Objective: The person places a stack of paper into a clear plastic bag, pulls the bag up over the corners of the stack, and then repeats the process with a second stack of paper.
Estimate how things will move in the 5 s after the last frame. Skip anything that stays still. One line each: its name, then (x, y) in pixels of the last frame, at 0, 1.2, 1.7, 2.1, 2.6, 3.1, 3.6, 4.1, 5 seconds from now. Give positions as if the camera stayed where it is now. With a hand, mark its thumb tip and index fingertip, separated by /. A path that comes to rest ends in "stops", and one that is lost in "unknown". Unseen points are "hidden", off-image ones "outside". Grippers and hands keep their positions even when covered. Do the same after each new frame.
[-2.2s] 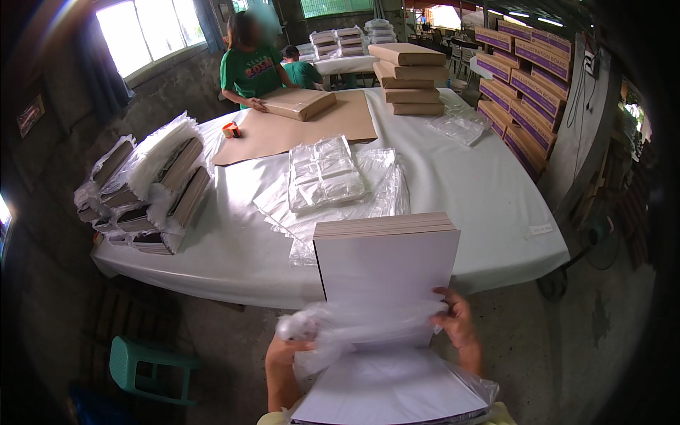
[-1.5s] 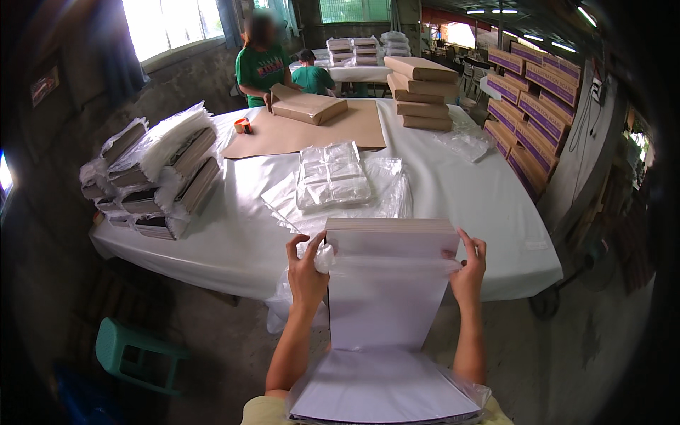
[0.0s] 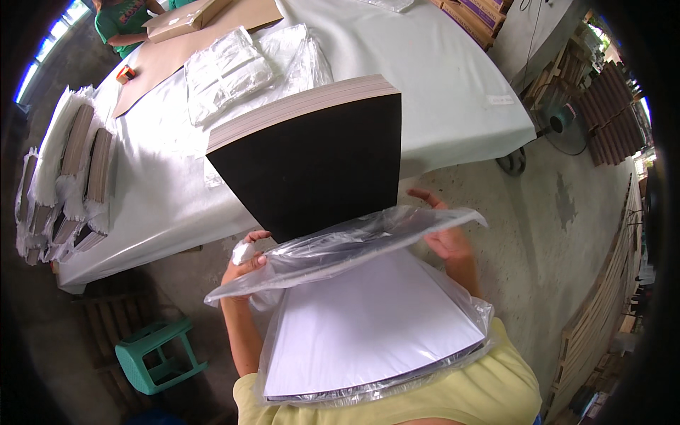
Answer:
black and white paper board: (345, 253) (365, 323) (368, 305) (361, 295) (349, 361) stops
clear plastic bag: (348, 244) (369, 329) (372, 312) (363, 302) (355, 371) stops
clear plastic bag: hidden hidden hidden hidden hidden hidden (353, 192) (340, 215) (335, 208)
bunch of clear plastic bags: (243, 255) (281, 258) (281, 295) (283, 274) (207, 259) (326, 207) (305, 212) (261, 229) (297, 218)
left hand: (265, 258)/(262, 233) (289, 258)/(292, 252) (291, 252)/(281, 250) (289, 244)/(283, 243) (223, 238)/(228, 213) (348, 229)/(346, 163) (335, 210)/(328, 190) (269, 202)/(288, 194) (315, 202)/(320, 209)
right hand: (423, 217)/(412, 193) (400, 235)/(397, 225) (397, 233)/(397, 218) (389, 222)/(397, 214) (444, 173)/(448, 163) (347, 210)/(352, 182) (347, 196)/(357, 160) (347, 182)/(350, 169) (336, 191)/(332, 177)

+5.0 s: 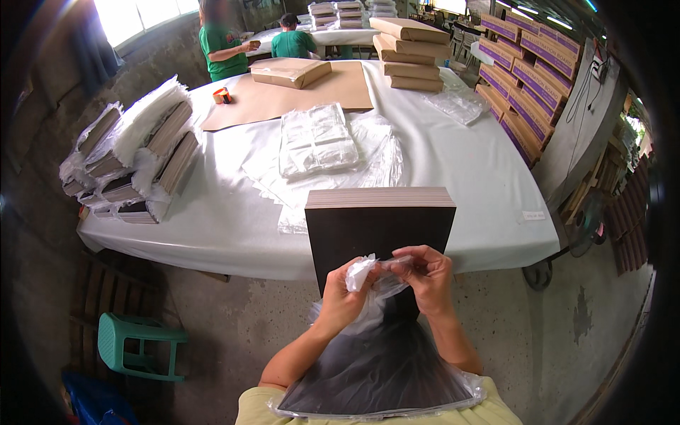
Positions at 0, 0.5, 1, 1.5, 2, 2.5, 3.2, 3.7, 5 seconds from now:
black and white paper board: (379, 242) (379, 242) (379, 242) (379, 242) (379, 242) (379, 242) (379, 242) (379, 242) (376, 276)
clear plastic bag: (391, 276) (384, 279) (367, 299) (406, 289) (390, 309) (392, 301) (335, 293) (400, 294) (382, 242)
bunch of clear plastic bags: (360, 276) (354, 271) (286, 280) (308, 303) (302, 321) (310, 316) (253, 300) (316, 327) (285, 289)
left hand: (378, 268)/(378, 275) (368, 259)/(374, 271) (291, 268)/(291, 275) (401, 320)/(408, 271) (319, 324)/(327, 319) (304, 346)/(346, 279) (234, 301)/(264, 251) (325, 343)/(345, 326) (305, 247)/(303, 207)
right hand: (396, 264)/(396, 253) (402, 263)/(400, 281) (464, 240)/(451, 257) (425, 257)/(420, 268) (492, 246)/(480, 252) (470, 271)/(455, 270) (412, 307)/(403, 296) (511, 261)/(489, 264) (456, 231)/(463, 206)

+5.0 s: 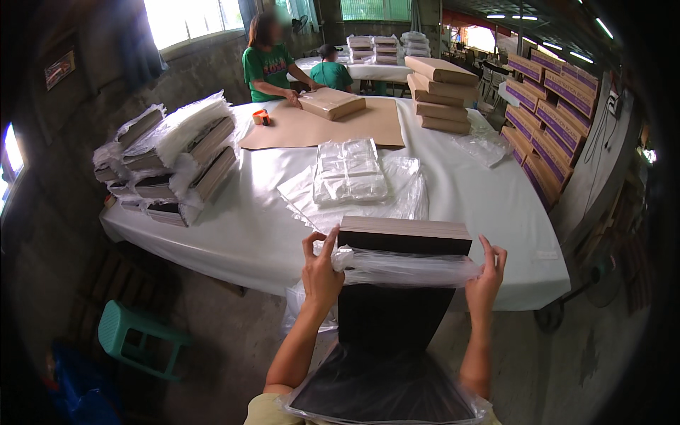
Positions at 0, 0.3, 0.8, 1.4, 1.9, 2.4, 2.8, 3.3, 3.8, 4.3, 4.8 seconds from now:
black and white paper board: (396, 295) (397, 297) (391, 315) (389, 334) (393, 345) (388, 376) (386, 378) (386, 379) (380, 386) (398, 387) (398, 387)
clear plastic bag: (404, 269) (398, 275) (380, 281) (387, 318) (389, 336) (388, 372) (388, 373) (388, 376) (382, 385) (404, 386) (404, 386)
bunch of clear plastic bags: (308, 303) (306, 295) (303, 286) (323, 315) (329, 326) (327, 332) (325, 335) (328, 331) (318, 325) (304, 316) (366, 307)
left hand: (332, 267)/(336, 230) (333, 265)/(339, 237) (323, 289)/(322, 280) (345, 330)/(351, 311) (348, 337)/(352, 321) (340, 336)/(343, 332) (333, 343)/(336, 340) (335, 330)/(331, 325) (330, 336)/(321, 332) (308, 307)/(310, 298) (385, 297)/(394, 254)
right hand: (471, 264)/(479, 240) (470, 261)/(477, 240) (480, 273)/(486, 262) (491, 326)/(492, 323) (461, 346)/(457, 342) (434, 358)/(434, 362) (425, 357)/(425, 356) (423, 353)/(423, 354) (420, 355)/(424, 353) (450, 334)/(458, 328) (405, 335)/(419, 308)

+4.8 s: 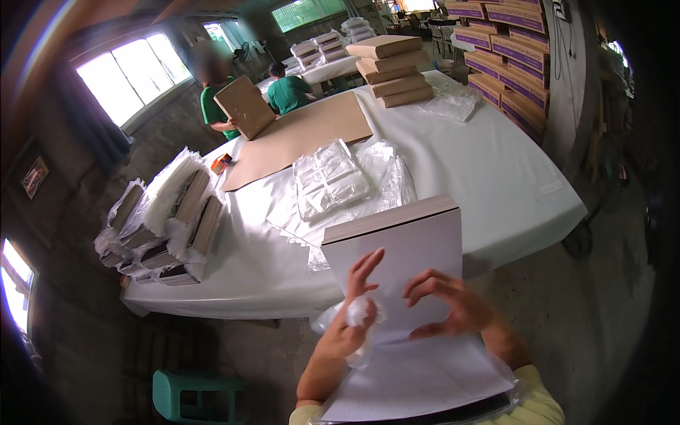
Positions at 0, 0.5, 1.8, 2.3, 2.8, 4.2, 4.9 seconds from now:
clear plastic bag: hidden hidden (400, 294) (405, 300) (401, 304) (390, 326) (438, 301)
bunch of clear plastic bags: (358, 317) (394, 295) (376, 303) (378, 309) (376, 312) (353, 311) (409, 331)
left hand: (371, 304)/(373, 255) (402, 299)/(405, 282) (392, 295)/(394, 289) (395, 295)/(405, 286) (392, 297)/(398, 281) (357, 296)/(369, 311) (422, 327)/(425, 310)
right hand: (411, 331)/(415, 301) (409, 290)/(414, 281) (413, 291)/(413, 268) (412, 293)/(416, 280) (411, 295)/(411, 292) (398, 318)/(397, 310) (441, 270)/(442, 277)

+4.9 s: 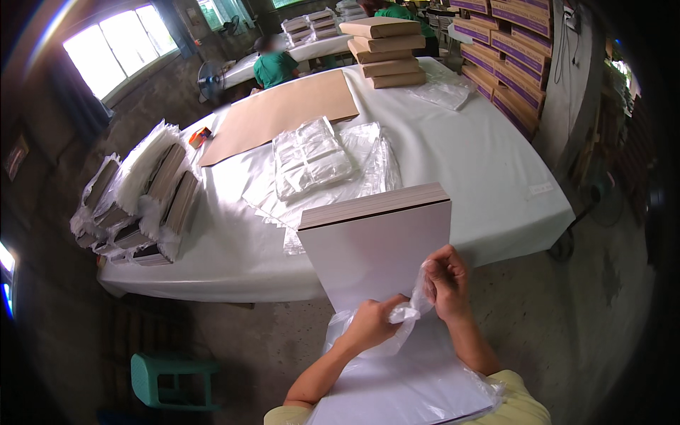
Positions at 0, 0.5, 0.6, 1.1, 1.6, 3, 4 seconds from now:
clear plastic bag: (421, 295) (416, 339) (416, 338) (411, 340) (382, 310) (400, 313) (424, 327)
bunch of clear plastic bags: (388, 324) (354, 337) (354, 336) (355, 336) (338, 301) (386, 319) (312, 384)
left hand: (402, 321)/(405, 303) (425, 355)/(434, 344) (422, 357)/(432, 345) (418, 356)/(428, 346) (374, 302)/(355, 268) (419, 325)/(404, 292) (336, 400)/(351, 385)
right hand: (427, 264)/(428, 271) (400, 291)/(404, 289) (401, 291)/(404, 288) (397, 298)/(398, 292) (391, 300)/(393, 295) (398, 294)/(407, 285) (494, 217)/(485, 225)

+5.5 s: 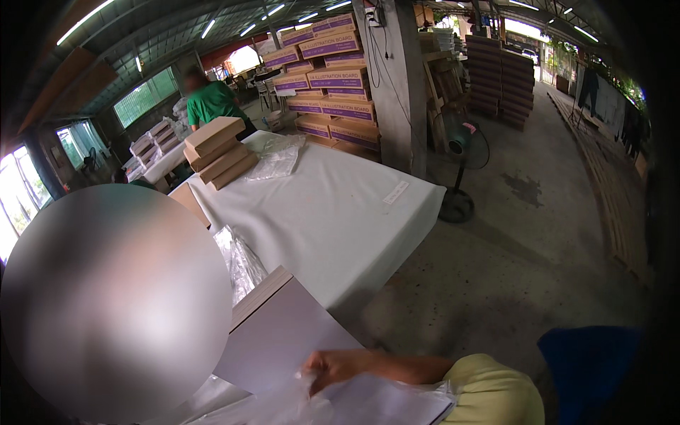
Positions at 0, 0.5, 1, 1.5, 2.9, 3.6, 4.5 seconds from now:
black and white paper board: (285, 342) (285, 342) (285, 342) (285, 342) (269, 380) (291, 384) (382, 421)
clear plastic bag: (282, 404) (340, 346) (296, 353) (276, 381) (258, 355) (297, 366) (390, 421)
bunch of clear plastic bags: hidden hidden hidden hidden (226, 415) (249, 419) (296, 419)
left hand: (305, 415)/(299, 399) (320, 422)/(316, 408) (310, 413)/(300, 398) (280, 419)/(261, 409) (212, 395)/(209, 386) (245, 400)/(250, 381) (305, 415)/(305, 412)
right hand: (307, 395)/(310, 393) (422, 282)/(375, 263) (394, 282)/(327, 277) (369, 304)/(306, 319) (326, 291)/(309, 286) (351, 317)/(322, 281) (379, 354)/(375, 347)

